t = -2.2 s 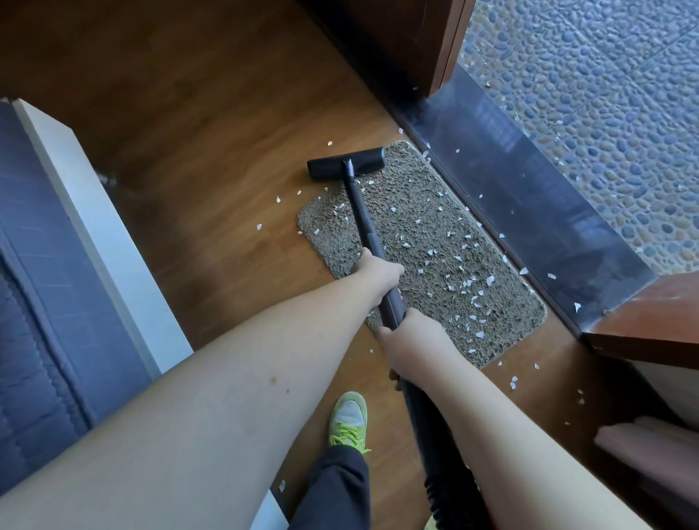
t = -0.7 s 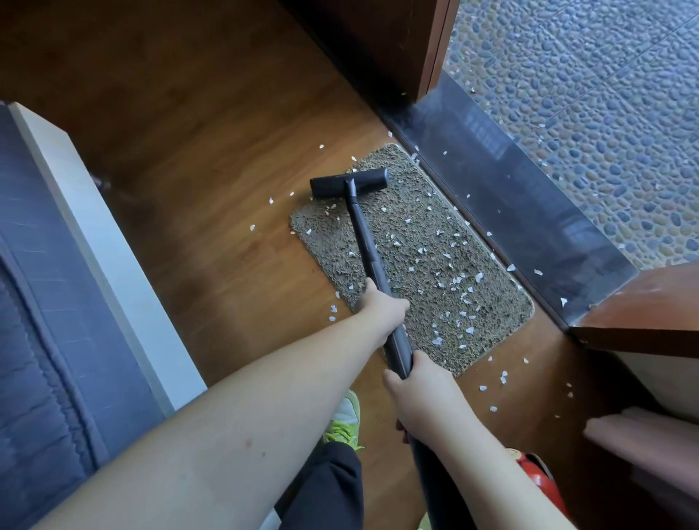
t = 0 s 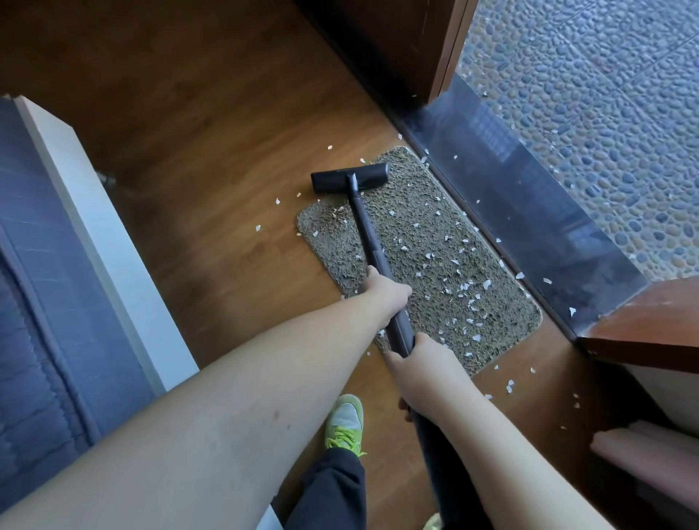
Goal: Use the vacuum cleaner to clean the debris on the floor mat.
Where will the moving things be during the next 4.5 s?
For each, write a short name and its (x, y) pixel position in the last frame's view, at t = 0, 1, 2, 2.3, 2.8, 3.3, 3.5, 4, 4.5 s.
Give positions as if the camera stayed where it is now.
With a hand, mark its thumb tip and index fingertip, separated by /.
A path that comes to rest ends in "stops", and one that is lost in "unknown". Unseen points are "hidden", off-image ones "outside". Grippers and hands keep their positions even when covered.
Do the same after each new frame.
black vacuum wand with floor nozzle: (376, 256) (383, 281) (393, 302) (398, 313) (382, 252) (385, 255) (392, 287) (395, 309) (390, 258)
left hand: (406, 291)/(368, 267) (412, 319)/(371, 290) (421, 338)/(379, 307) (423, 350)/(382, 317) (412, 288)/(377, 264) (413, 287)/(376, 264) (418, 328)/(376, 293) (420, 344)/(378, 311) (413, 294)/(379, 268)
right hand: (384, 348)/(401, 353) (394, 386)/(407, 389) (411, 414)/(423, 412) (417, 428)/(429, 428) (387, 346)/(404, 348) (390, 344)/(406, 347) (400, 399)/(415, 397) (409, 421)/(421, 416) (400, 347)/(415, 346)

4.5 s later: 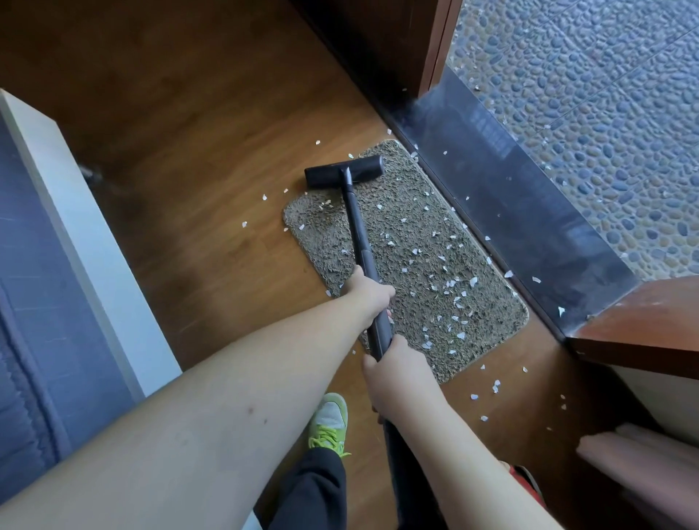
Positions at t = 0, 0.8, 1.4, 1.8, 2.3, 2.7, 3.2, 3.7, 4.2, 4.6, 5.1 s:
black vacuum wand with floor nozzle: (365, 257) (374, 275) (385, 313) (351, 343) (331, 299) (351, 328) (423, 395) (443, 414) (455, 396) (490, 454) (479, 500)
left hand: (390, 294)/(358, 267) (401, 317)/(363, 285) (415, 354)/(373, 316) (379, 383)/(339, 346) (368, 330)/(325, 300) (384, 358)/(343, 328) (450, 445)/(405, 389) (460, 456)/(417, 399) (474, 434)/(428, 376) (520, 512)/(460, 428) outside/(449, 474)
right hand: (368, 349)/(386, 348) (381, 387)/(397, 388) (406, 440)/(420, 435) (365, 471)/(382, 460) (340, 400)/(363, 389) (375, 451)/(389, 446) outside outside outside outside outside

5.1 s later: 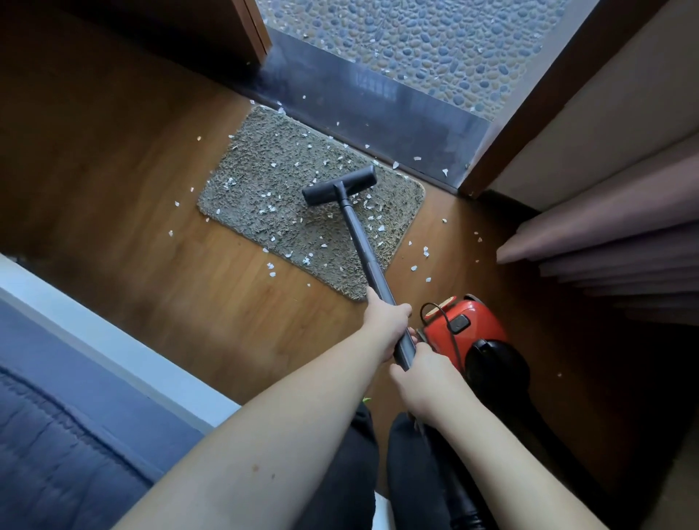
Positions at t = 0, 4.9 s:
black vacuum wand with floor nozzle: (375, 275) (392, 281)
left hand: (403, 311)/(369, 287) (431, 319)/(388, 293)

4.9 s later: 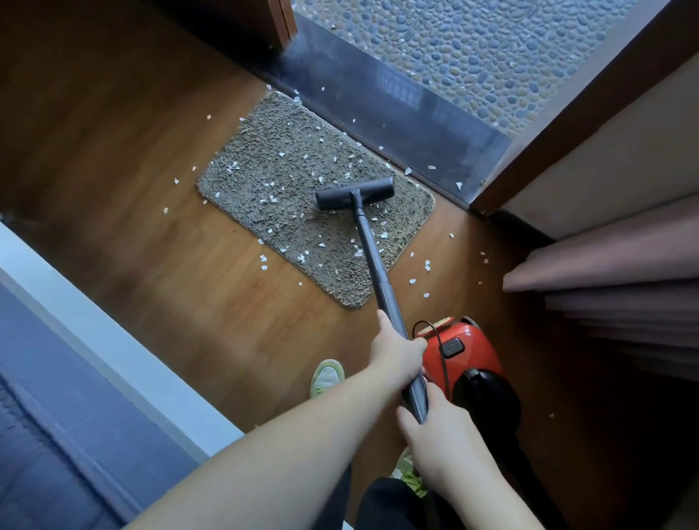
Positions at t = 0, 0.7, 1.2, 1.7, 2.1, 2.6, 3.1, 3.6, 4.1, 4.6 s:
black vacuum wand with floor nozzle: (384, 294) (364, 302) (348, 309) (325, 257) (326, 258) (361, 283) (364, 241) (360, 271) (362, 251) (355, 221)

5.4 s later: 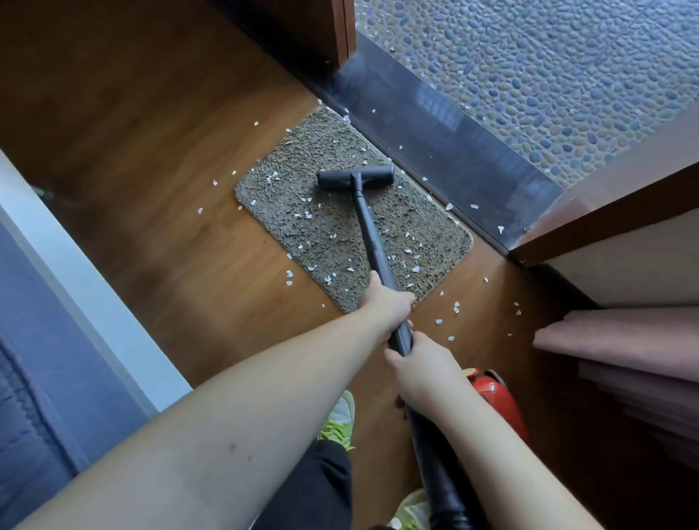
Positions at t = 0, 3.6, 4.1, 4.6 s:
black vacuum wand with floor nozzle: (378, 260) hidden (338, 332) (353, 348)

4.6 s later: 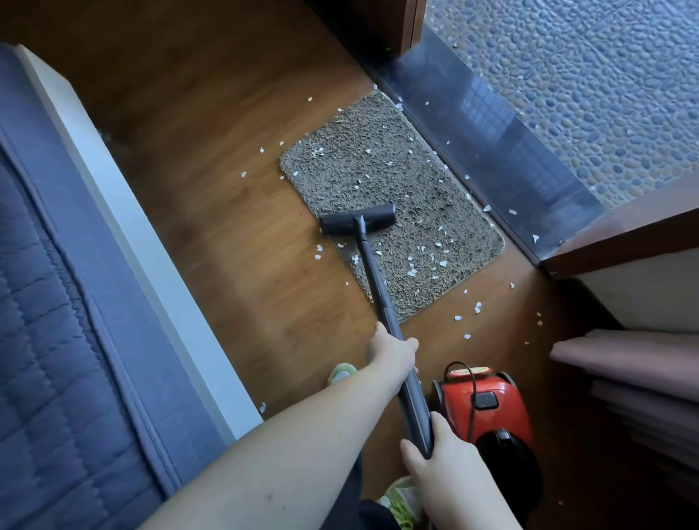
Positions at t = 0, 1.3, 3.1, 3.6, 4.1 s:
black vacuum wand with floor nozzle: (387, 314) (360, 340) (376, 375) (352, 323) (336, 296)
left hand: (409, 339)/(374, 317) (382, 360)/(349, 340) (401, 404)/(366, 376) (376, 341)/(346, 321) (361, 318)/(330, 300)
right hand: (403, 425)/(420, 411) (375, 455)/(396, 447) (392, 513)/(417, 477) (362, 431)/(378, 433) (342, 391)/(358, 394)

